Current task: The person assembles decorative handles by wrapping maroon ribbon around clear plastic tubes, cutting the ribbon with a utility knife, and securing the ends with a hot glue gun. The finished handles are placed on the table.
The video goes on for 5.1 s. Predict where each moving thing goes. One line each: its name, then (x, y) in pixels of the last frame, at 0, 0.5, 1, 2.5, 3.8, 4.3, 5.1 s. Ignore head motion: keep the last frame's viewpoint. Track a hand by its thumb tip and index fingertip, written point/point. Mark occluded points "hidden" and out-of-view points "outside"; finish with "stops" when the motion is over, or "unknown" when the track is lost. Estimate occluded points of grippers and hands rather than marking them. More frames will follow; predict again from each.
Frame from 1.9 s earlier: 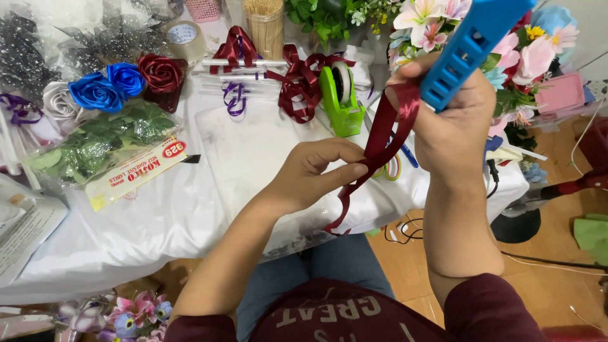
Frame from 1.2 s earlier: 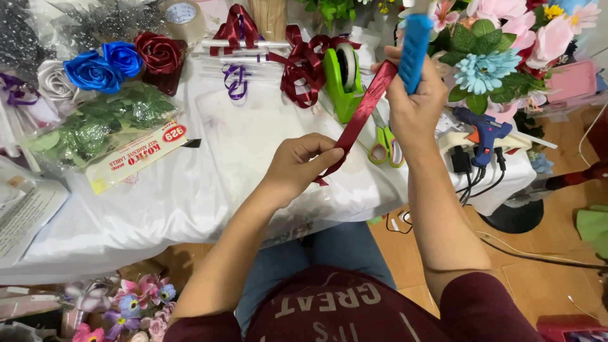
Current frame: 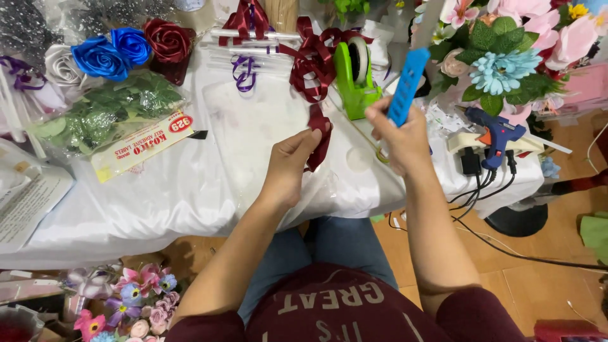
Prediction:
blue utility knife: (412, 71) (378, 123) (375, 142) (393, 136) (408, 119) (409, 128) (483, 104)
maroon satin ribbon: (318, 138) (323, 131) (327, 129) (322, 105) (356, 153) (348, 152) (375, 167)
left hand: (318, 133)/(329, 137) (312, 130)/(322, 124) (347, 158)/(344, 144) (326, 123)/(320, 104) (358, 162)/(359, 163) (359, 175)/(356, 184) (328, 199)/(334, 197)
right hand: (368, 111)/(373, 104) (349, 154)/(348, 145) (348, 173)/(355, 159) (369, 169)/(365, 162) (362, 149)/(373, 148) (358, 153)/(372, 151) (427, 130)/(430, 126)

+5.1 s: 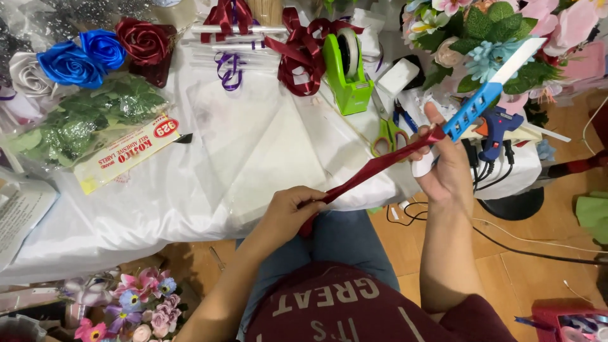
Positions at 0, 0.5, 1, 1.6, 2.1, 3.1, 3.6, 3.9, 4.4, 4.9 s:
blue utility knife: (485, 98) (490, 100) (489, 94) (516, 81) (486, 85) (434, 115) (424, 121) (412, 114) (385, 141) (374, 132)
maroon satin ribbon: (372, 167) (367, 161) (368, 156) (389, 149) (360, 142) (312, 172) (303, 169) (297, 168) (324, 183) (305, 155)
left hand: (324, 203)/(331, 200) (304, 195)/(309, 190) (310, 184)/(311, 184) (335, 182)/(340, 186) (300, 160)/(296, 170) (255, 195)/(257, 194) (240, 187)/(243, 184) (235, 185)/(239, 181) (332, 199)/(325, 148) (296, 150)/(316, 158)
right hand: (425, 127)/(429, 122) (427, 125)/(433, 114) (436, 114)/(437, 111) (459, 95)/(457, 96) (435, 109)/(433, 104) (393, 142)/(393, 133) (384, 153)/(386, 141) (373, 149)/(379, 138) (344, 181)/(345, 152) (368, 166)/(363, 140)

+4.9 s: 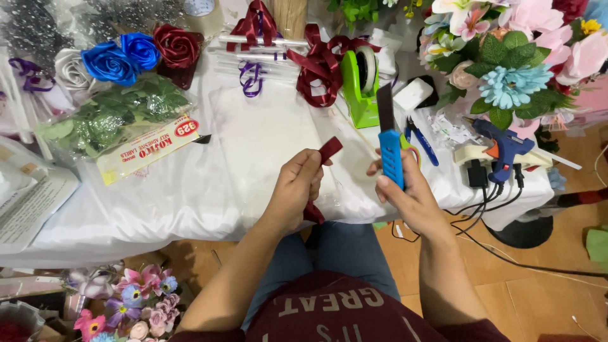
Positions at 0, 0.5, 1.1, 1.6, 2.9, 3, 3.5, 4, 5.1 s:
blue utility knife: (389, 144) (362, 190) (358, 180) (358, 182) (409, 129) (401, 125) stops
maroon satin ribbon: (321, 161) (310, 155) (333, 167) (335, 166) (318, 166) (331, 166) (366, 172) (408, 152) (347, 154)
clear plastic sheet: hidden hidden hidden hidden hidden hidden (266, 149) (289, 192) (305, 206)
left hand: (313, 156)/(331, 165) (301, 147)/(320, 158) (332, 165)/(339, 173) (330, 164)/(337, 175) (307, 166)/(321, 165) (320, 165)/(333, 164) (302, 175)/(294, 149) (321, 218)/(305, 190) (326, 167)/(327, 147)
right hand: (381, 176)/(378, 151) (381, 214)/(366, 210) (370, 203)/(351, 193) (373, 202)/(355, 194) (410, 143)/(419, 123) (396, 142)/(402, 123) (411, 150)/(404, 148) (454, 135)/(449, 132) (360, 136)/(368, 131)

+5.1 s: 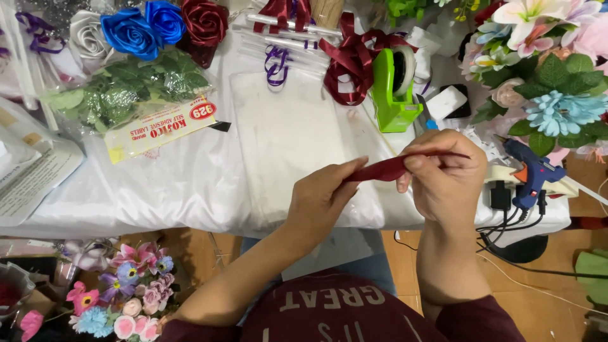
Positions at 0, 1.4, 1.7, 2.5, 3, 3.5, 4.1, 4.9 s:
maroon satin ribbon: (385, 170) (380, 168) (398, 164) (383, 163) (336, 180) (337, 177) stops
left hand: (359, 181)/(363, 160) (367, 176)/(372, 148) (359, 166)/(370, 157) (356, 165)/(357, 149) (323, 177)/(315, 142) (348, 215)/(341, 190) (353, 219)/(344, 190) (359, 222)/(351, 186)
right hand: (404, 153)/(412, 149) (401, 176)/(402, 168) (442, 174)/(438, 166) (405, 176)/(413, 171) (348, 181)/(343, 177) (351, 180)/(349, 173) (355, 178)/(349, 167) (397, 196)/(391, 187)

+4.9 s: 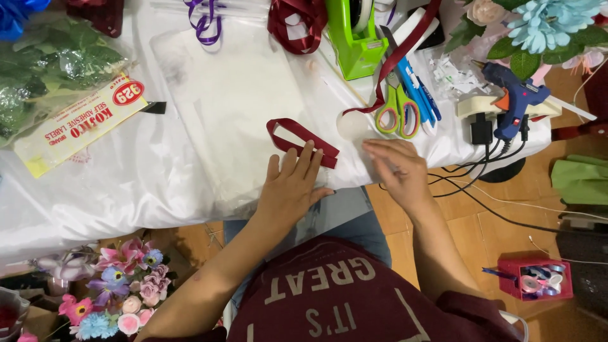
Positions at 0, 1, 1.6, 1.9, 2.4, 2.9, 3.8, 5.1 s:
dark blue hot glue gun: (515, 93) (524, 99) (400, 145) (381, 147) (377, 144) (368, 154) (391, 138) (371, 163)
left hand: (334, 190)/(320, 152) (326, 178)/(318, 149) stops
right hand: (370, 155)/(362, 147) (514, 118)/(535, 117) (410, 160)/(404, 152) (386, 159)/(378, 150) (377, 159)/(375, 153) (376, 174)/(391, 161) (397, 149)/(392, 154) (383, 181)/(392, 166)

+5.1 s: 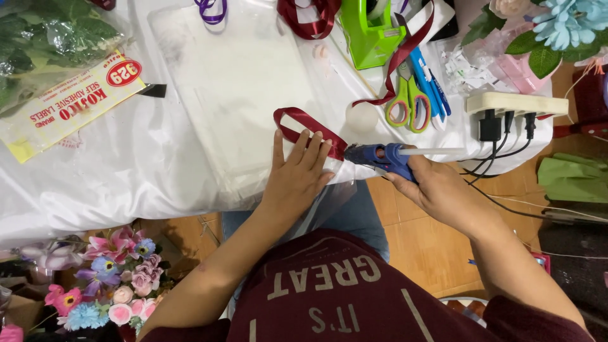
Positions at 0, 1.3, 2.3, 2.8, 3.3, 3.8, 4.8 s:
maroon satin ribbon: (311, 132) (312, 132) (308, 133) (309, 132) (312, 130) (330, 137) (307, 143)
dark blue hot glue gun: (382, 157) (526, 112) (516, 89) (520, 93) stops
left hand: (333, 171)/(329, 141) (340, 193)/(332, 141) (347, 190)/(328, 140) (332, 177)/(329, 140) (316, 143)/(322, 137) (313, 124)/(317, 133) (312, 119)/(320, 122)
right hand: (394, 176)/(403, 161) (533, 124)/(524, 133) (510, 106)/(531, 98) (339, 175)/(331, 156) (336, 169)/(330, 154) (333, 154)/(335, 153) (329, 153)/(335, 159)

